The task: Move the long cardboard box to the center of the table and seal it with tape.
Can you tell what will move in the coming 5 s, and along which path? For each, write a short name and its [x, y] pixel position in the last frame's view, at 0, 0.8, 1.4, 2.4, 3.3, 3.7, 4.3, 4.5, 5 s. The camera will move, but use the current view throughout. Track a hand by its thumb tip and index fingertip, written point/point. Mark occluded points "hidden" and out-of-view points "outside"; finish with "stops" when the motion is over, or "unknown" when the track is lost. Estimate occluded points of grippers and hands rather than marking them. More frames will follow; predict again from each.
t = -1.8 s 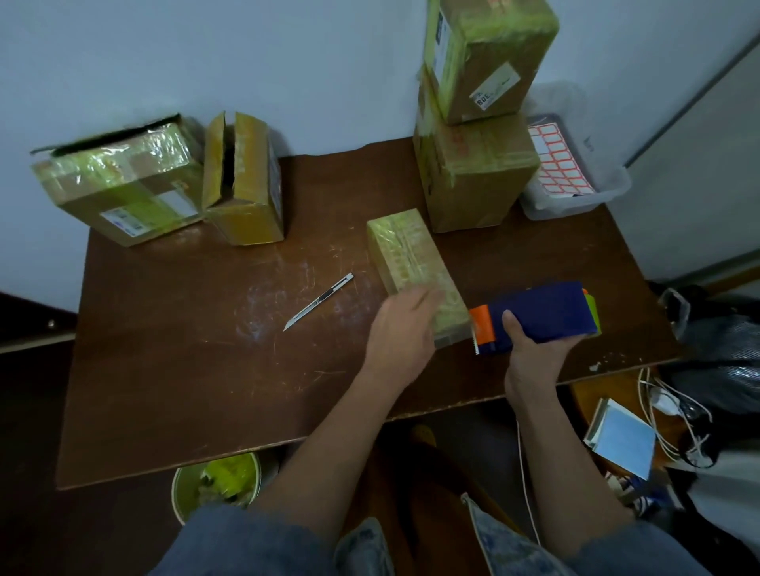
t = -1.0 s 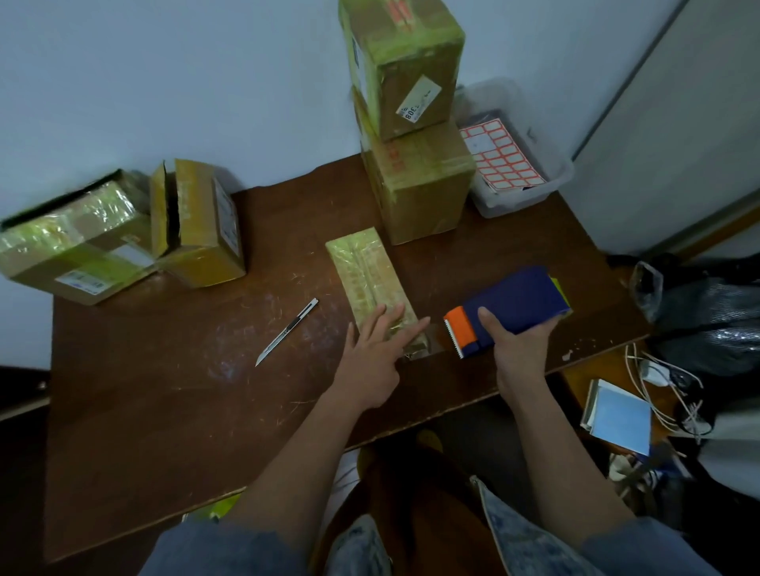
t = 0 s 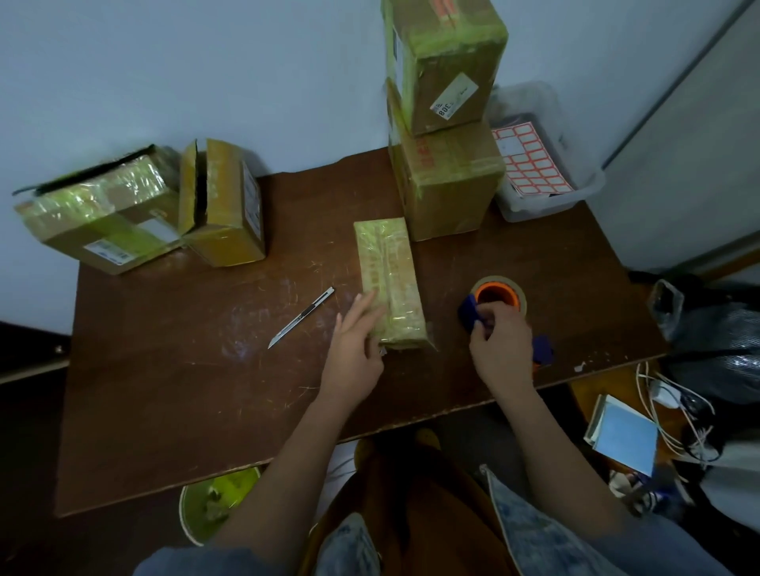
left hand: [370, 340]/[385, 301] [369, 329]/[365, 330] [369, 332]/[362, 308] [387, 344]/[382, 322] [353, 302]/[361, 285] [360, 298]/[359, 281] [383, 345]/[378, 312] [375, 352]/[377, 301] [378, 347]/[373, 314]
right hand: [478, 320]/[479, 303] [437, 324]/[436, 330] [447, 324]/[447, 316] [409, 347]/[411, 317] [433, 294]/[420, 284] [431, 292]/[416, 285] [413, 344]/[419, 305] [415, 346]/[417, 302] [410, 347]/[407, 300]

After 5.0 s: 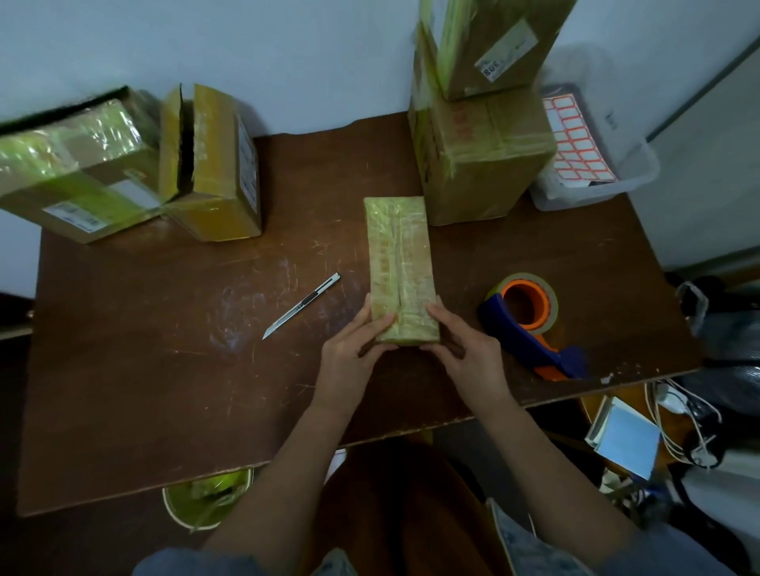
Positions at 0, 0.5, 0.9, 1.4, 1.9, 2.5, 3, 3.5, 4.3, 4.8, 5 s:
long narrow cardboard box with greenish tape: [401, 270] [400, 267] [400, 268] [399, 265] [398, 262] [391, 276] [395, 283] [394, 272] [395, 160] [392, 145] [392, 145]
left hand: [389, 348]/[387, 310] [394, 310]/[367, 274] [372, 295]/[365, 278] [375, 288]/[384, 279] [372, 277]/[382, 286] [387, 295]/[361, 262] [384, 321]/[382, 315] [368, 319]/[374, 310] [374, 190]/[381, 191] [322, 169]/[328, 164] [198, 146]/[211, 144]
right hand: [426, 350]/[428, 299] [405, 306]/[424, 279] [434, 292]/[427, 280] [435, 282]/[427, 275] [424, 272]/[414, 266] [395, 291]/[415, 248] [414, 308]/[423, 304] [406, 330]/[414, 338] [413, 217]/[409, 211] [382, 219]/[370, 219] [315, 212]/[306, 212]

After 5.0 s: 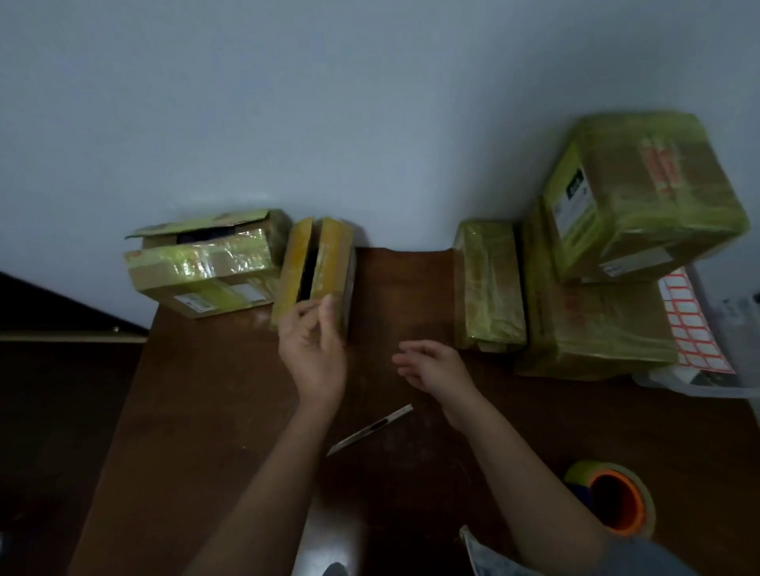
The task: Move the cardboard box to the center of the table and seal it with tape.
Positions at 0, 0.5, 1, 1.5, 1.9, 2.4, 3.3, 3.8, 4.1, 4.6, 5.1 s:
blue and orange tape dispenser: [612, 501] [612, 501] [612, 501] [612, 501] [612, 501] [595, 487] [610, 513] [578, 484] [563, 465] [548, 470] [570, 469]
small yellow-brown cardboard box: [316, 273] [337, 296] [412, 332] [447, 472] [451, 506] [449, 518] [447, 504] [448, 517] stops
left hand: [327, 299]/[337, 295] [306, 327]/[315, 323] [401, 393]/[397, 376] [466, 561]/[448, 558] [475, 551]/[486, 497] outside/[475, 495] [485, 522]/[472, 477] [507, 569]/[531, 532] outside [481, 553]/[489, 550] [402, 534]/[414, 542]
right hand: [407, 352]/[398, 346] [351, 332]/[376, 296] [418, 406]/[462, 340] [490, 575]/[486, 486] outside/[482, 517] [589, 539]/[614, 502] [616, 524]/[635, 538] [645, 524]/[603, 493] [629, 511]/[601, 483] [584, 527]/[573, 474] [600, 524]/[622, 496]

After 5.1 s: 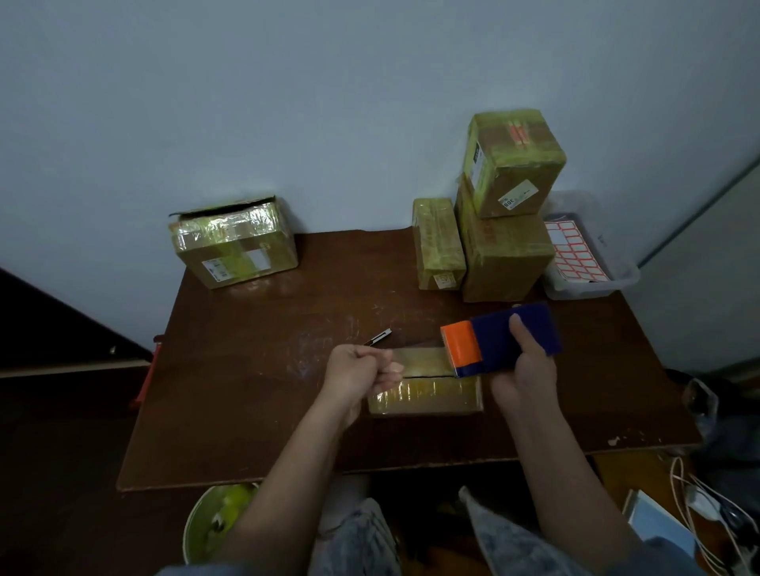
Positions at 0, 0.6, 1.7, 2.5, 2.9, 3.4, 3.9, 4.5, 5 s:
blue and orange tape dispenser: [501, 338] [471, 351] [450, 363] [450, 358] [450, 357] [474, 361] [481, 362] [481, 357] [483, 355]
left hand: [386, 356]/[393, 358] [364, 371]/[371, 374] [354, 368]/[363, 381] [395, 395]/[391, 338] [396, 403]/[390, 338] [395, 401]/[389, 337] [382, 362]/[390, 336] [401, 359]/[396, 343] [414, 348]/[399, 348]
right hand: [501, 319]/[517, 313] [447, 353]/[498, 331] [427, 366]/[474, 350] [424, 363]/[456, 349] [421, 352]/[460, 344] [456, 353]/[487, 347] [464, 355]/[488, 348] [462, 353]/[478, 343] [469, 348]/[485, 341]

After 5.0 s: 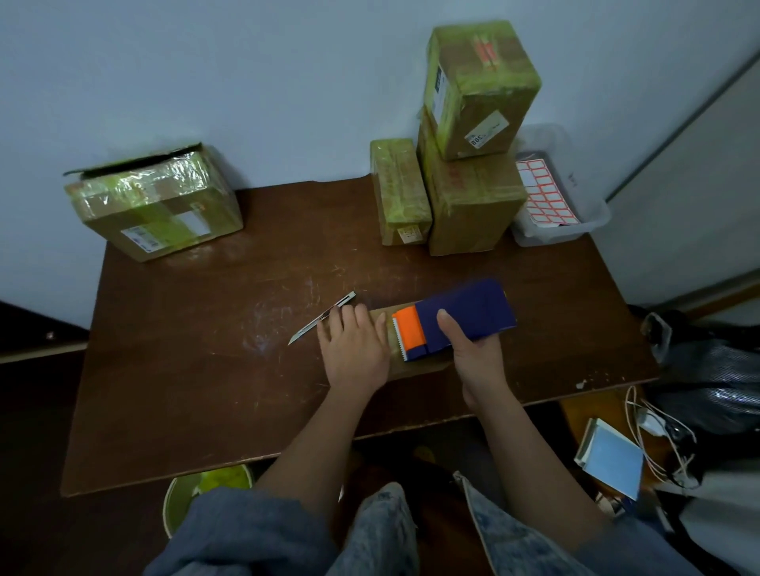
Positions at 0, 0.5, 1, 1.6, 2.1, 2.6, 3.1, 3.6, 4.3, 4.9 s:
blue and orange tape dispenser: [454, 318] [499, 316] [498, 318] [497, 325] [511, 322] [530, 320] [542, 302] [514, 309] [515, 321] [515, 321]
left hand: [379, 314]/[364, 315] [395, 320]/[361, 326] [413, 318]/[383, 312] [420, 321]/[408, 304] [438, 315]/[409, 310] [450, 313]/[410, 313] [449, 314]/[410, 317] [446, 313]/[409, 317] [420, 296]/[404, 283] [356, 312]/[319, 315]
right hand: [439, 311]/[456, 301] [483, 310]/[503, 298] [487, 309]/[502, 301] [491, 316]/[499, 308] [508, 311]/[520, 303] [519, 308]/[537, 300] [514, 323]/[535, 299] [502, 312]/[511, 287] [495, 327]/[492, 307] [431, 314]/[445, 297]

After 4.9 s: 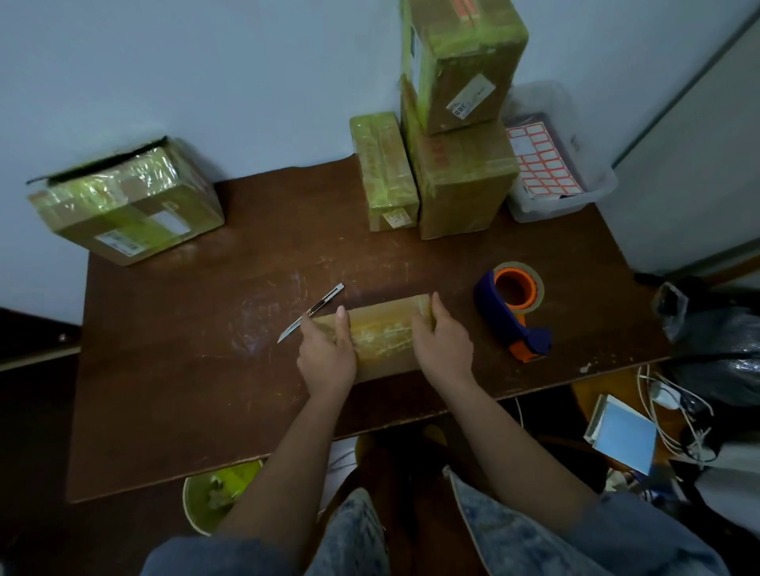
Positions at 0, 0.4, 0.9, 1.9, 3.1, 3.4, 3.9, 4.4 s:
small yellow-brown cardboard box: [375, 338] [382, 341] [376, 340] [374, 342] [390, 293] [390, 284] stops
left hand: [339, 309]/[303, 313] [308, 300]/[307, 312] [350, 312]/[322, 332] [360, 339]/[341, 329] [399, 344]/[348, 291] [399, 330]/[347, 286] [408, 329]/[401, 289] [405, 328]/[400, 287]
right hand: [417, 308]/[434, 286] [439, 281]/[445, 297] [393, 298]/[420, 298] [381, 336]/[406, 303] [412, 318]/[424, 292] [430, 302]/[430, 285] [490, 310]/[505, 302] [488, 306]/[498, 305]

